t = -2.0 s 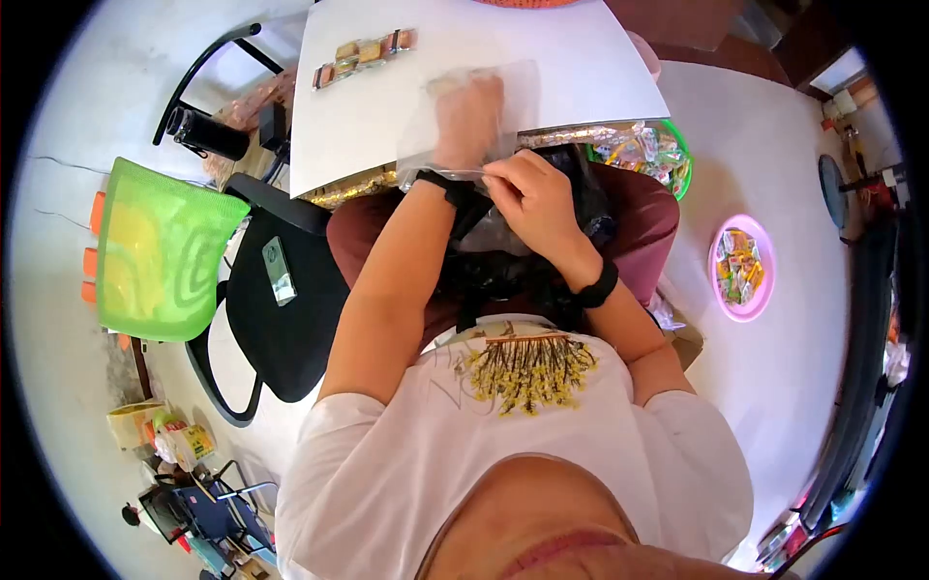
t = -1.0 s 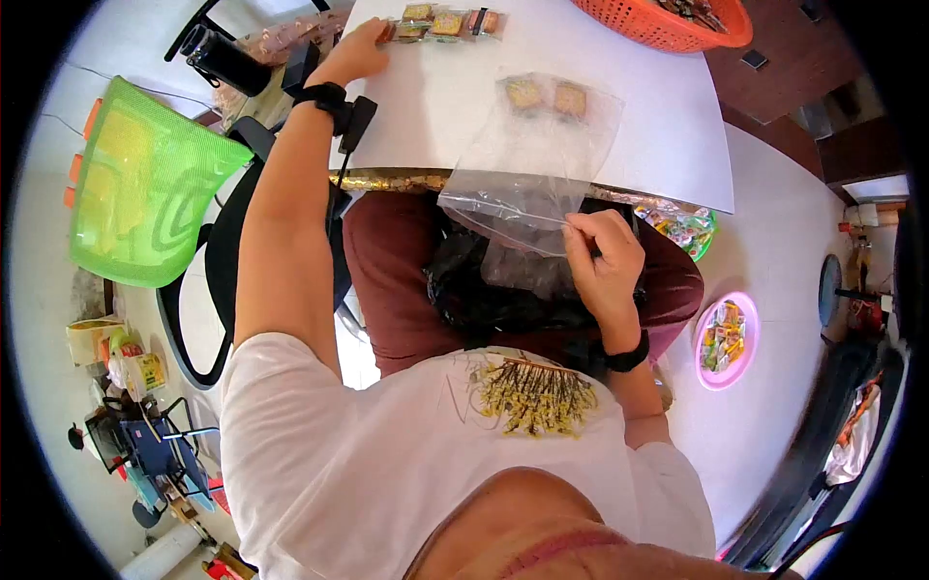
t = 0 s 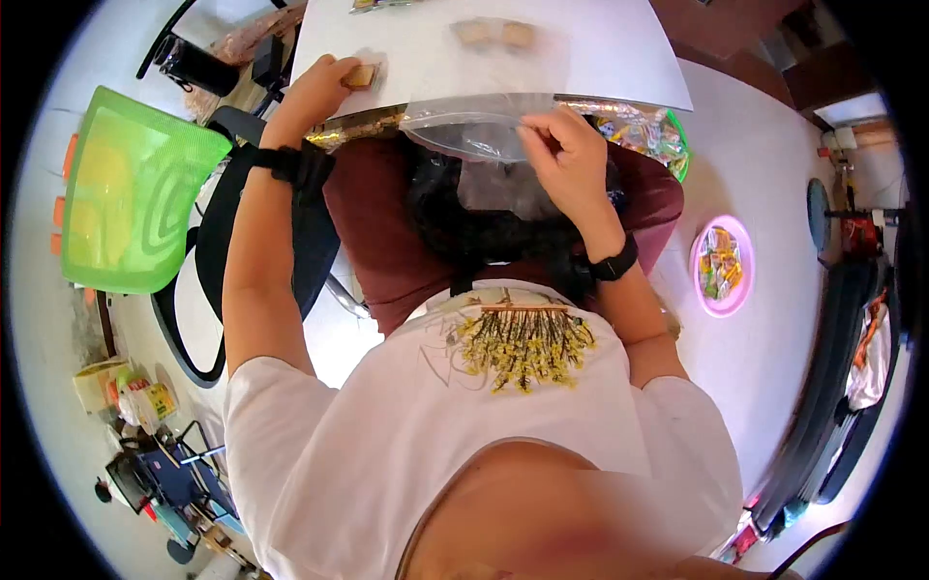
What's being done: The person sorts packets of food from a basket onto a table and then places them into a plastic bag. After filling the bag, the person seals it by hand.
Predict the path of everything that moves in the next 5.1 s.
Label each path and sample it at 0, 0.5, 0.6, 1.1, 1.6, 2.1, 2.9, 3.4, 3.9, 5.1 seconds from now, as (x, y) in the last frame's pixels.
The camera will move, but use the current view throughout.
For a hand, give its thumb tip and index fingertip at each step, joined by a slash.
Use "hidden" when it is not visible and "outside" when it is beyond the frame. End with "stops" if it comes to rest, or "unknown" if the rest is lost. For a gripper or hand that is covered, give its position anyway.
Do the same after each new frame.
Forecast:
clear zip plastic bag: (491, 84) (496, 79) (498, 81) (542, 71) (569, 78) (573, 73) (575, 74) (581, 73) (538, 61) (501, 56)
wrapped square biscuit packet: (360, 75) (469, 148) (487, 129) hidden hidden hidden hidden hidden (570, 38) (570, 38)
left hand: (344, 88)/(355, 63) (447, 165)/(449, 130) (473, 145)/(463, 126) (548, 85)/(535, 68) (566, 93)/(571, 82) (572, 75)/(587, 60) (583, 83)/(586, 59) (576, 68)/(578, 52) (549, 67)/(549, 54) outside/(350, 3)
right hand: (523, 131)/(527, 123) (513, 127)/(516, 120) (512, 127)/(516, 120) (526, 125)/(530, 123) (536, 131)/(542, 128) (546, 133)/(554, 121) (564, 131)/(567, 124) (569, 139)/(573, 135) (555, 121)/(557, 115) (525, 113)/(528, 108)

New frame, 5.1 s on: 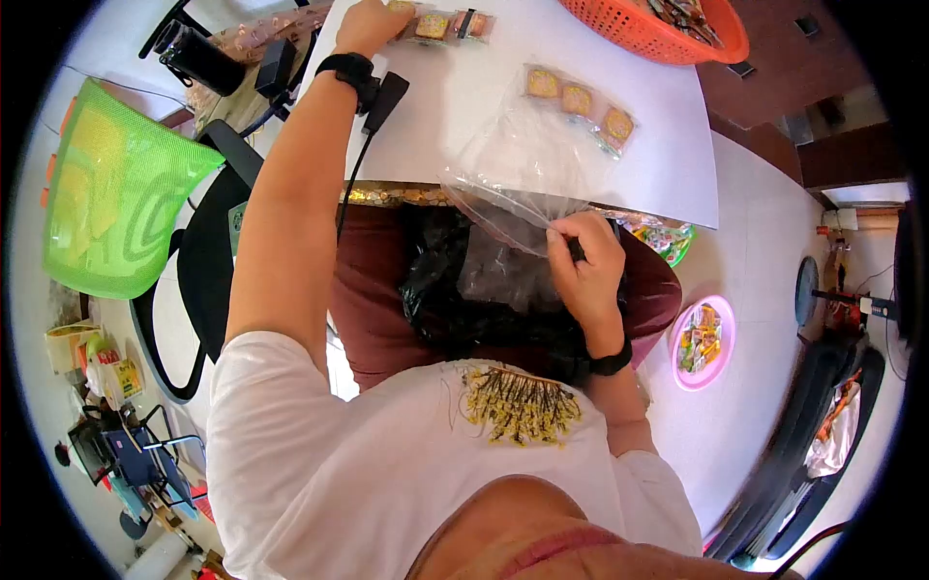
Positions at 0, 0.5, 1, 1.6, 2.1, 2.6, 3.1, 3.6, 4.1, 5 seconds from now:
clear zip plastic bag: (543, 157) (546, 165) (556, 175) (565, 176) (564, 173) (571, 174) (573, 174) (562, 169) (543, 162) (564, 167)
wrapped square biscuit packet: (399, 9) (369, 20) (512, 222) (535, 194) (548, 180) (560, 166) (545, 145) (532, 128) stops
wrapped square biscuit packet: (396, 40) (396, 40) (396, 40) (396, 40) (396, 40) (396, 40) (396, 40) (396, 40) (375, 33) hidden
left hand: (409, 10)/(377, 23) (373, 21)/(360, 22) (504, 208)/(517, 203) (538, 207)/(548, 197) (539, 212)/(566, 175) (546, 224)/(566, 190) (544, 177)/(548, 168) (494, 212)/(489, 208) (376, 47)/(359, 42) (564, 182)/(570, 155)
right hand: (554, 232)/(559, 230) (559, 231)/(566, 229) (551, 230)/(559, 226) (552, 244)/(556, 238) (549, 250)/(554, 253) (554, 252)/(559, 253) (554, 254)/(560, 254) (563, 235)/(568, 234) (556, 237)/(561, 233) (554, 238)/(562, 234)

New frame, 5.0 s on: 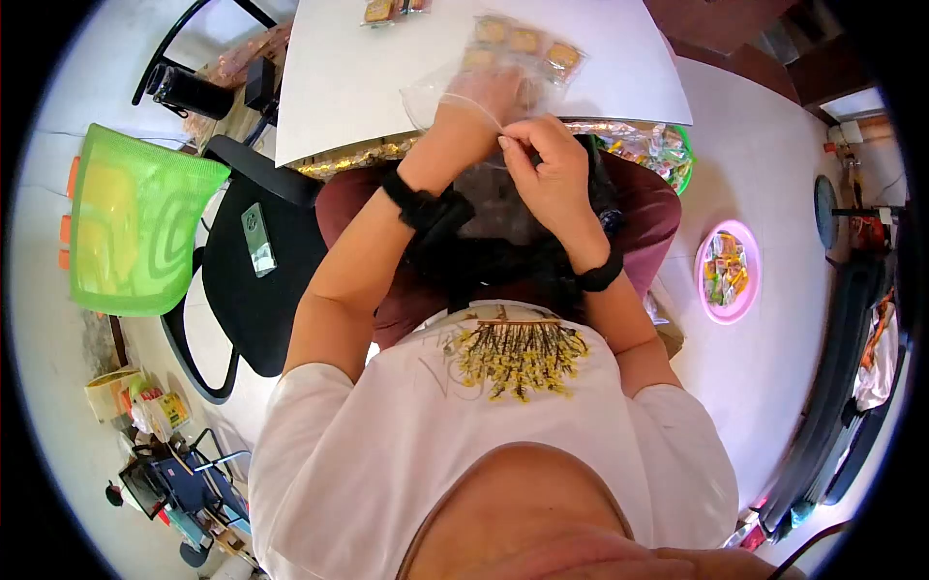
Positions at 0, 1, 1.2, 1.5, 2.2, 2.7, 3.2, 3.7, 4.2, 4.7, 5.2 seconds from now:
clear zip plastic bag: (493, 78) (481, 85) (480, 82) (485, 88) (507, 85) (512, 82) (509, 83) (499, 80) (505, 88) (513, 80) (508, 79)
wrapped square biscuit packet: (379, 12) (379, 12) (384, 4) (369, 10) hidden hidden (536, 68) (536, 68) (536, 68) hidden hidden
reddish biscuit packet with dark stripe: (402, 6) (402, 6) (402, 6) (402, 6) (402, 6) (402, 6) (402, 6) (389, 7) (409, 124) (519, 72) (503, 54)
left hand: (515, 103)/(515, 79) (391, 23)/(379, 16) (393, 11)/(362, 2) (381, 21)/(353, 14) (526, 115)/(537, 87) (534, 71)/(533, 64) (502, 163)/(509, 149) (395, 10)/(370, 10) (406, 117)/(413, 89) (523, 89)/(522, 69) (492, 160)/(495, 150)
right hand: (504, 142)/(510, 137) (515, 143)/(519, 139) (513, 147)/(517, 142) (516, 145)/(520, 141) (524, 139)/(528, 135) (527, 148)/(531, 142) (536, 147)/(540, 142) (531, 145)/(533, 140) (526, 136)/(530, 130) (517, 137)/(522, 132) (520, 142)/(523, 137)

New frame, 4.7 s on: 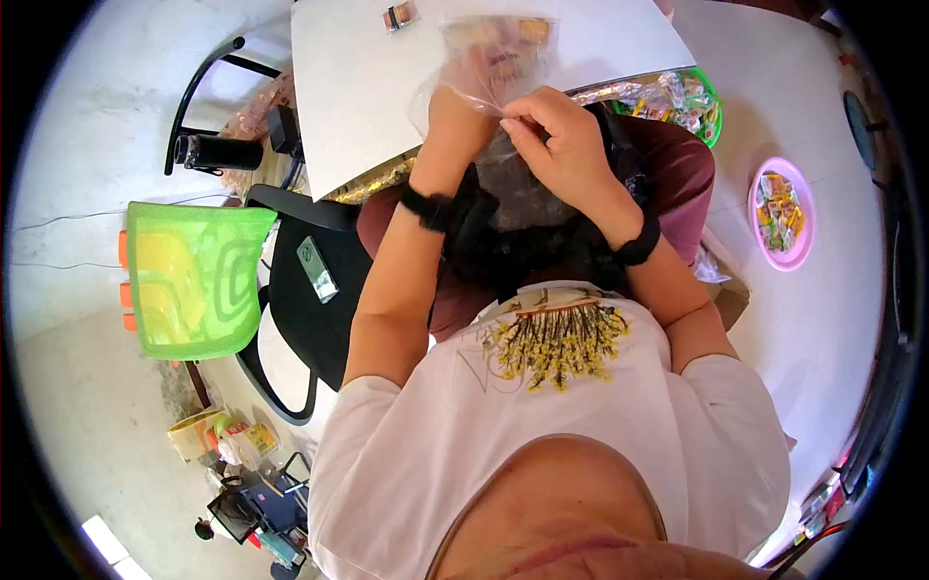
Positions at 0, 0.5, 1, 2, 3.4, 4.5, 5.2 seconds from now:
clear zip plastic bag: (486, 72) (485, 72) (486, 71) (480, 86) (473, 108) (490, 246) (509, 264)
reddish biscuit packet with dark stripe: (501, 61) (482, 48) (482, 48) (482, 48) hidden hidden hidden
reddish biscuit packet with dark stripe: (399, 16) (399, 16) (399, 11) (442, 177) hidden hidden hidden
left hand: (510, 76)/(503, 57) (498, 152)/(499, 141) (413, 14)/(386, 20) (425, 168)/(447, 156) (456, 186)/(464, 169) (395, 217)/(395, 206) (461, 260)/(457, 262)
right hand: (508, 125)/(511, 118) (515, 128)/(517, 122) (523, 133)/(525, 128) (519, 133)/(519, 125) (520, 172)/(520, 154) (590, 189)/(589, 183) (558, 250)/(546, 236)

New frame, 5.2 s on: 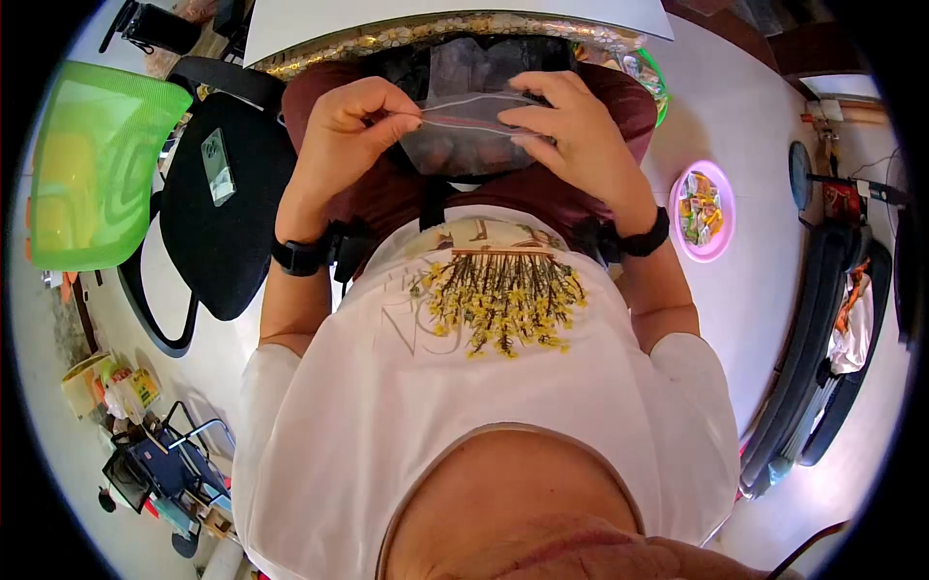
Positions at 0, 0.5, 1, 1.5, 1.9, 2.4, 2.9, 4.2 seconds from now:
left hand: (412, 123)/(408, 122) (407, 116)/(402, 114) (404, 103)/(402, 89) (398, 113)/(408, 94) (387, 106)/(397, 84) (504, 99)/(494, 77) (442, 102)/(442, 98) (399, 90)/(406, 94)
right hand: (523, 137)/(515, 117) (534, 117)/(538, 108) (536, 108)/(544, 106) (533, 103)/(529, 85) (541, 95)/(530, 97) (533, 90)/(522, 91) (532, 95)/(521, 98) (541, 70)/(542, 52)

